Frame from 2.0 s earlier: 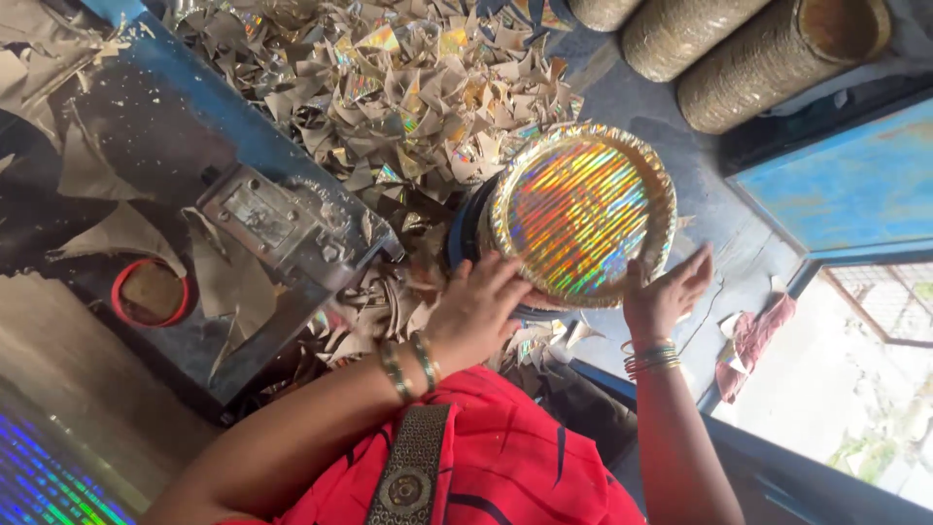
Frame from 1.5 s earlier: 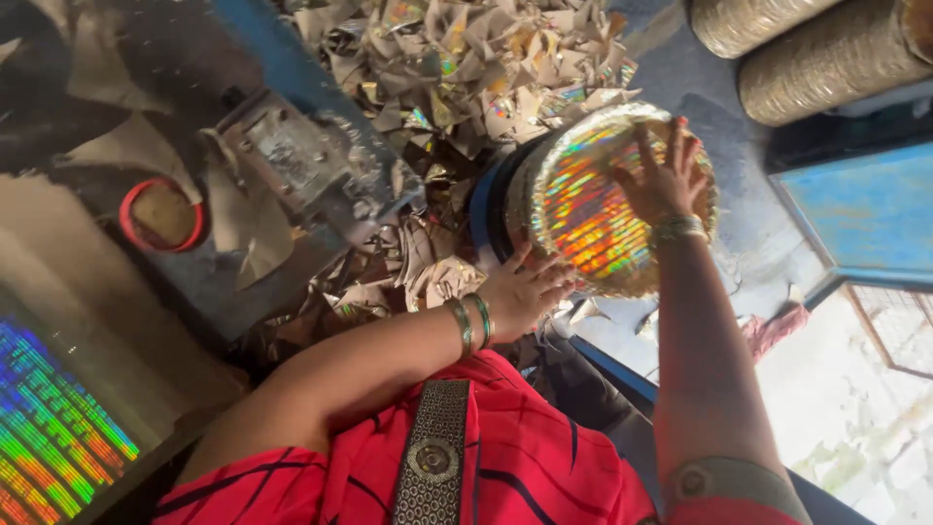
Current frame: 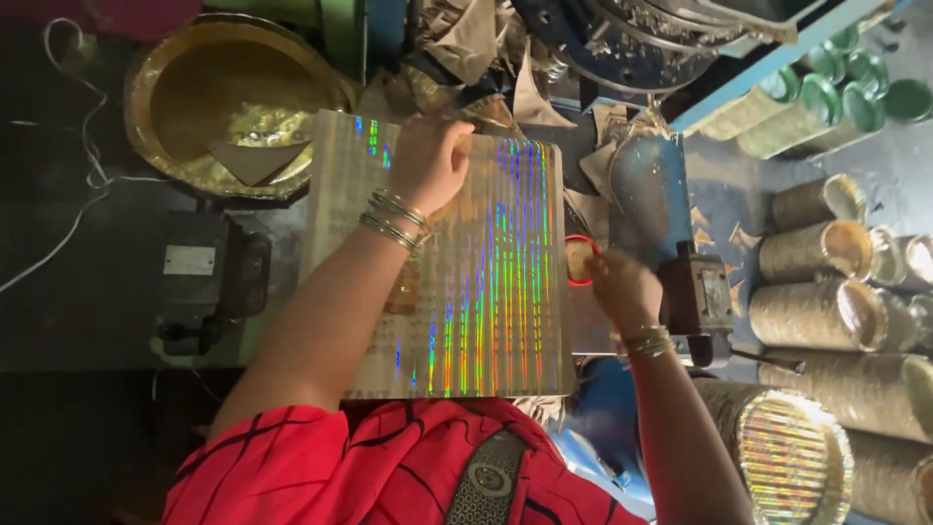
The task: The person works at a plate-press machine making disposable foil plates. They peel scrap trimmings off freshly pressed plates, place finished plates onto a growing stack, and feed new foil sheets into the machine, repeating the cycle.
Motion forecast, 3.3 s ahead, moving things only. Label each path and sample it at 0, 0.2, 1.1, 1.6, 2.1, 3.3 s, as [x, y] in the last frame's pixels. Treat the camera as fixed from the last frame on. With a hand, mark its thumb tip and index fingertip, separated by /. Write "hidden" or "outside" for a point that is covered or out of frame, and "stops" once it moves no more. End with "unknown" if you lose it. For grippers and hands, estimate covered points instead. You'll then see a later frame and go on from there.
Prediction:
black press control lever: [770, 360] [770, 360] [770, 360] [770, 360] [770, 360] [748, 374]
left hand: [461, 150]/[468, 130] [455, 148]/[468, 123] [447, 137]/[451, 138] [449, 142]/[452, 144] [448, 134]/[457, 127] [462, 152]/[476, 133]
right hand: [585, 261]/[590, 254] [550, 208]/[573, 177] [553, 191]/[552, 175] [560, 186]/[549, 174] [558, 176]/[562, 157] [786, 405]/[787, 396]

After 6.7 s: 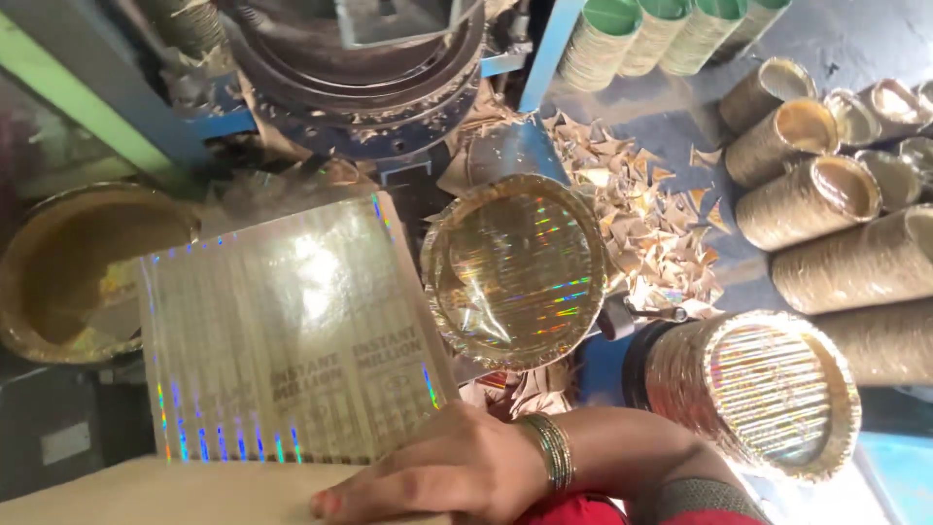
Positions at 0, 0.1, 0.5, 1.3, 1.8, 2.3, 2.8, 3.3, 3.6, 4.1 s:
gold holographic foil plate: [513, 271] [513, 271] [513, 271] [513, 271] [513, 271] [513, 271] [513, 271] [538, 293] [659, 309] [681, 374]
square holographic foil sheet: [219, 499] [226, 501] [380, 337] [361, 119] [356, 68] [347, 77] hidden hidden hidden hidden
black press control lever: [659, 312] [659, 312] [659, 312] hidden hidden [627, 320] [626, 327] hidden hidden hidden
right hand: outside/[360, 499] [466, 515]/[418, 484] [481, 290]/[468, 277] [577, 233]/[573, 193] unknown

